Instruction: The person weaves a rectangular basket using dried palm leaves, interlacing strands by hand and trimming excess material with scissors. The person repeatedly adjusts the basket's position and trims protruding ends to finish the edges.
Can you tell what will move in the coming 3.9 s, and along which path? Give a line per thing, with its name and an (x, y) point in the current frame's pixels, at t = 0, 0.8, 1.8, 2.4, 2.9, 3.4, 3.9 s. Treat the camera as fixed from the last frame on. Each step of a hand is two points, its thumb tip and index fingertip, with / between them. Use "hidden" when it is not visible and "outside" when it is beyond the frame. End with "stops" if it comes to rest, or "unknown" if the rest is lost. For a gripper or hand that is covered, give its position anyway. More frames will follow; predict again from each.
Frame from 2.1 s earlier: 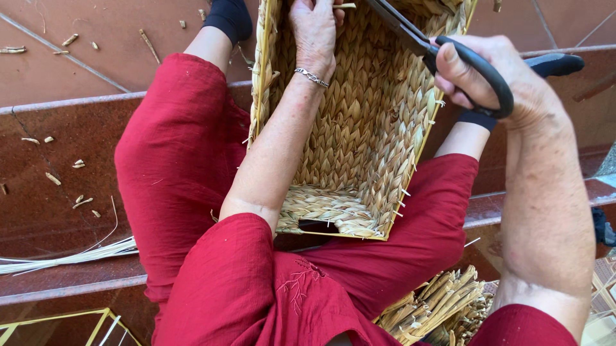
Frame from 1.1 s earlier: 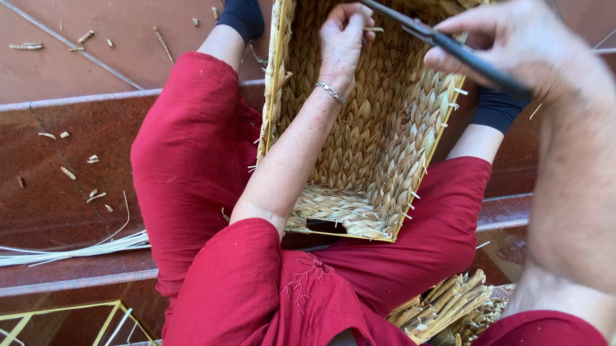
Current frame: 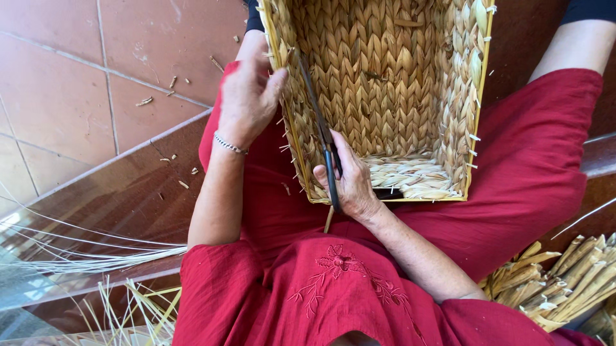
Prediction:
large black-handled scissors: (325, 142) (315, 145) (311, 141) (307, 134) (302, 134) (357, 114) (310, 102)
left hand: (279, 69)/(271, 48) (288, 49)/(286, 45) (281, 24)/(285, 17) (283, 47)/(287, 31) (290, 42)/(296, 23) outside outside/(271, 5)
right hand: (313, 166)/(332, 128) (303, 169)/(326, 130) (301, 161)/(318, 130) (297, 153)/(310, 121) (296, 148)/(306, 127) (344, 131)/(357, 109) (295, 131)/(318, 89)

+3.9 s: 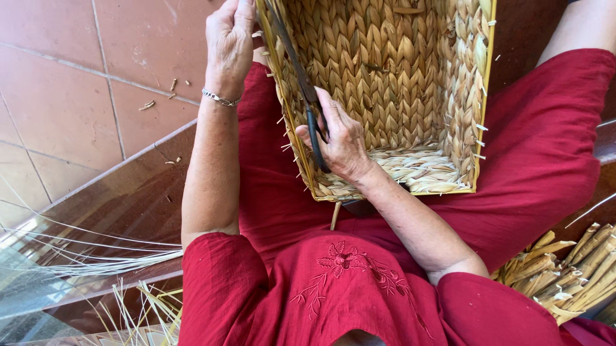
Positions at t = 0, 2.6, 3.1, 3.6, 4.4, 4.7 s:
large black-handled scissors: (311, 98) (298, 50) (282, 42) (381, 119) (359, 179) (352, 182)
right hand: (297, 128)/(318, 85) (294, 85)/(304, 31) (283, 66)/(291, 20) (377, 164)/(381, 108) (357, 201)/(362, 174) (352, 204)/(355, 174)

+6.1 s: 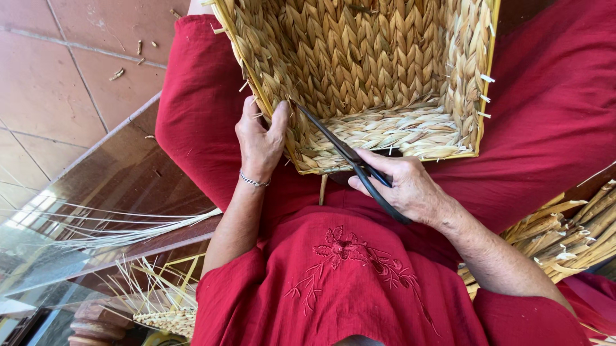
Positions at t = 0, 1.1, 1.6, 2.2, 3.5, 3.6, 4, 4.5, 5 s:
rectangular woven basket: (364, 58) (364, 58) (361, 58) (357, 57) (360, 56) (360, 56) (357, 53) (357, 52) (348, 44)
large black-handled scissors: (350, 156) (355, 152) (343, 151) (347, 151) (341, 160) (346, 150) (322, 138) (315, 142) (311, 141)
left hand: (284, 105)/(275, 96) (280, 107)/(275, 93) (279, 110)/(273, 91) (279, 108)/(272, 87) (282, 117)/(262, 80) (265, 103)/(233, 62) (256, 60)/(260, 52) (269, 58)/(275, 40) (271, 59)/(271, 42)
right hand: (355, 183)/(355, 145) (357, 176)/(350, 144) (343, 173)/(339, 145) (353, 173)/(348, 148) (337, 184)/(336, 148) (338, 181)/(342, 133) (314, 180)/(332, 124) (309, 168)/(314, 128) (305, 165)/(308, 130)

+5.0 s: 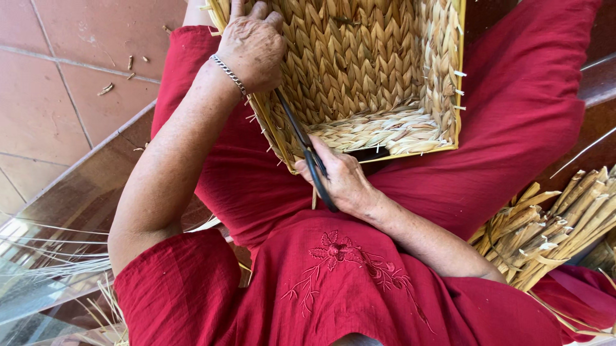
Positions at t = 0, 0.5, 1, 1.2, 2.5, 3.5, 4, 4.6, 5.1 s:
rectangular woven basket: (342, 60) (352, 65) (353, 69) (353, 66) (341, 59) stops
large black-handled scissors: (306, 144) (346, 147) (378, 174) (353, 174) (425, 171) (433, 145) (467, 142) (507, 156) (457, 141)
left hand: (271, 72)/(272, 57) (275, 42)/(278, 40) (276, 109)/(289, 103) (273, 111)/(280, 109) (286, 92)/(297, 85) (396, 110)/(391, 108) (373, 103)/(389, 90) (413, 113)/(411, 110) (413, 105)/(406, 106)
right hand: (300, 166)/(304, 135) (345, 180)/(347, 143) (379, 219)/(388, 163) (358, 217)/(364, 162) (411, 211)/(425, 155) (441, 185)/(459, 147) (459, 199)/(495, 136) (492, 219)/(533, 136) (469, 175)/(491, 137)

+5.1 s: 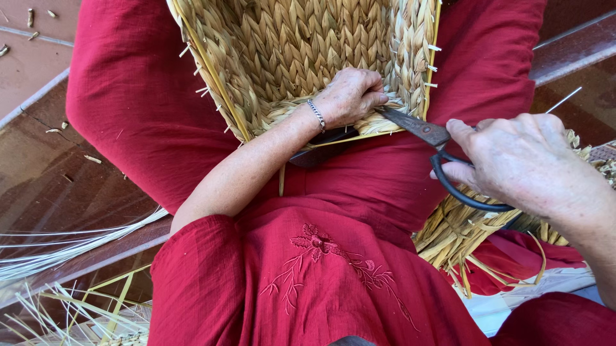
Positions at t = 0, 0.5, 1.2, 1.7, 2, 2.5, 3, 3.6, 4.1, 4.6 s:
large black-handled scissors: (433, 136) (435, 127) (424, 125) (415, 121) (398, 104) (386, 91) (382, 91) (383, 90) (379, 93) (398, 110)
left hand: (384, 97)/(376, 97) (313, 49)/(328, 40) (361, 70)/(362, 67) (371, 78)/(377, 72) (370, 72)/(376, 70) (372, 75)/(378, 71) (378, 72)/(378, 69) (373, 74)/(378, 71) (374, 71)/(376, 71) (369, 73)/(378, 72)
right hand: (445, 172)/(463, 133) (441, 180)/(465, 119) (424, 180)/(442, 112) (419, 173)/(433, 106) (409, 111)/(418, 95) (404, 102)/(407, 94) (396, 99)/(404, 95) (400, 106)/(403, 103) (399, 111)/(402, 111) (410, 148)/(415, 100)

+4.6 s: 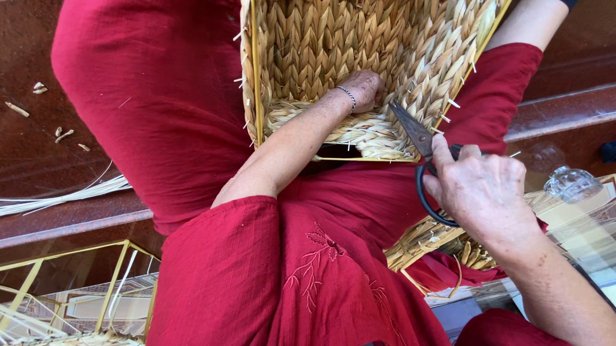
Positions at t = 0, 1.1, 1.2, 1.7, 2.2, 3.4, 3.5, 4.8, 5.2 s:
rectangular woven basket: (354, 53) (354, 53) (354, 53) (356, 59) (362, 52) outside outside outside outside
large black-handled scissors: (424, 144) (410, 168) (405, 171) (382, 179) (411, 180) (472, 199) (474, 199) (425, 176) (464, 214)
left hand: (368, 98)/(375, 100) (295, 58)/(303, 55) (285, 74)/(294, 70) (274, 127)/(269, 122) (271, 138)/(270, 125) (268, 120)/(275, 106) (269, 121)/(278, 107) (454, 118)/(416, 104) (494, 95)/(470, 83)
right hand: (428, 180)/(442, 141) (406, 215)/(424, 161) (402, 220)/(417, 162) (381, 227)/(388, 164) (402, 224)/(418, 169) (444, 217)/(468, 188) (446, 216)/(468, 188) (404, 183)/(428, 176) (408, 152)/(475, 132)

